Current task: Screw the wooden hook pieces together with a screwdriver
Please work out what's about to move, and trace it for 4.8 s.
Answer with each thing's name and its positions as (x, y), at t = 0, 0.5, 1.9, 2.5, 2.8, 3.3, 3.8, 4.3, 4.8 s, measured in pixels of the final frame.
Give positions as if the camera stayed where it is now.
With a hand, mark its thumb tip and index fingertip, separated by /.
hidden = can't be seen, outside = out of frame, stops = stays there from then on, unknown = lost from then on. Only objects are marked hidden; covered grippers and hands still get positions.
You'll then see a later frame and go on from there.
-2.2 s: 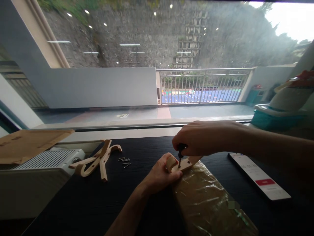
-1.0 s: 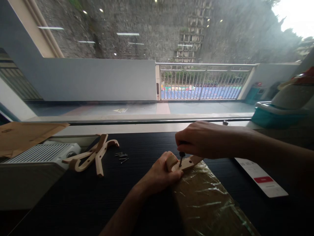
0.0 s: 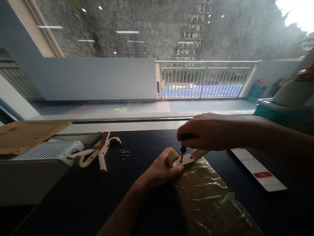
right hand: (186, 144)/(185, 146) (181, 140)/(184, 144) (181, 143)/(188, 145) (179, 142)/(184, 143) (184, 143)/(187, 149) (182, 142)/(190, 146) (183, 144)/(190, 147) (185, 146)/(187, 150) (182, 147)/(185, 146)

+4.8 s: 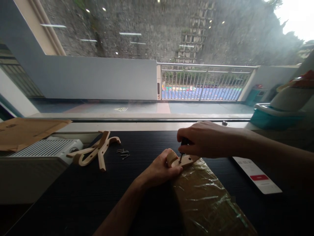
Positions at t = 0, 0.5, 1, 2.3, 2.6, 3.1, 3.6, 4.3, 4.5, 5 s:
right hand: (182, 148)/(184, 147) (180, 144)/(183, 144) (183, 145)/(186, 150) (184, 140)/(188, 145) (182, 143)/(192, 147) (183, 144)/(190, 148) (185, 151)/(190, 156) (178, 139)/(183, 144) (178, 142)/(184, 145) (178, 143)/(186, 147)

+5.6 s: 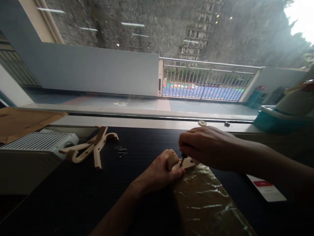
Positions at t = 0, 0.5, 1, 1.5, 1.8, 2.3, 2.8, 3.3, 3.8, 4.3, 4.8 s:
right hand: (185, 148)/(188, 153) (187, 150)/(189, 154) (183, 142)/(192, 146) (183, 146)/(187, 149) (183, 141)/(192, 145) (181, 142)/(187, 146) (184, 150)/(191, 156) (177, 136)/(186, 144) (183, 145)/(191, 151) (189, 149)/(190, 155) (181, 142)/(189, 144)

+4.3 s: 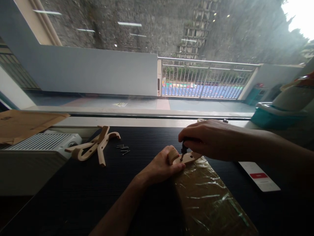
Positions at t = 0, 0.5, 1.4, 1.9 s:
right hand: (188, 143)/(188, 149) (180, 137)/(188, 139) (181, 138)/(190, 143) (185, 144)/(187, 146)

